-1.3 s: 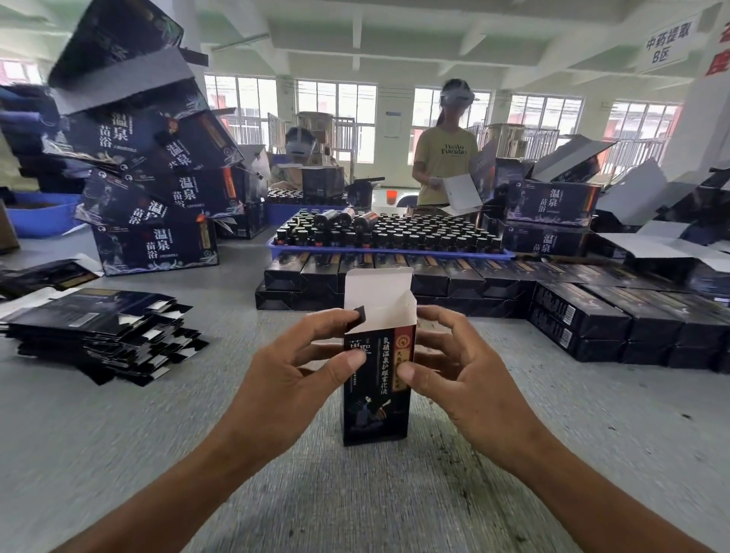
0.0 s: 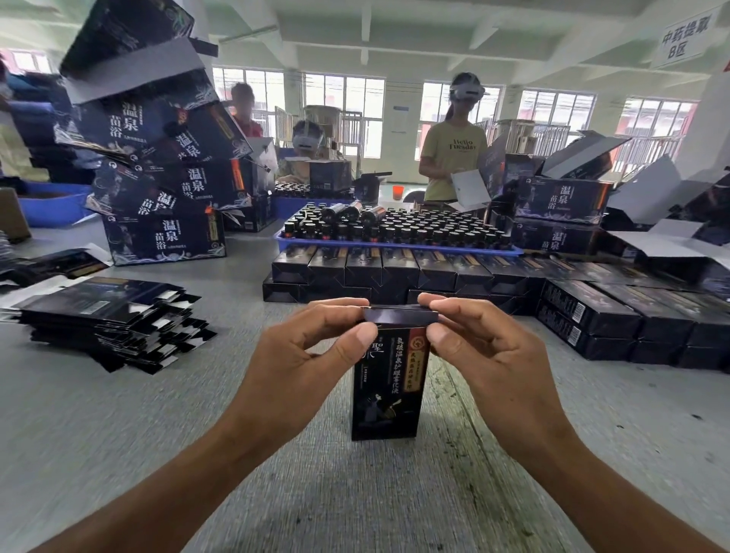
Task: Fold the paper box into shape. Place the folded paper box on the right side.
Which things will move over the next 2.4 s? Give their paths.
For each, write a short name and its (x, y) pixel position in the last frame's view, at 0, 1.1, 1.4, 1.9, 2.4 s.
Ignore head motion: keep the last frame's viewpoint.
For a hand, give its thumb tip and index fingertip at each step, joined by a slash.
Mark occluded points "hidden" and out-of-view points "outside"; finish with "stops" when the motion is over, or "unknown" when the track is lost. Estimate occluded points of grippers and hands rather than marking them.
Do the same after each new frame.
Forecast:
small black printed paper box: (389, 376) (387, 378) (389, 375) (343, 339) (519, 313)
left hand: (367, 333)/(373, 314) (361, 337)/(370, 317) (374, 361)/(376, 317) (322, 323)/(298, 302) (362, 368)/(349, 322)
right hand: (434, 332)/(428, 308) (428, 337)/(420, 327) (427, 336)/(422, 323) (365, 415)/(374, 342) (520, 336)/(538, 327)

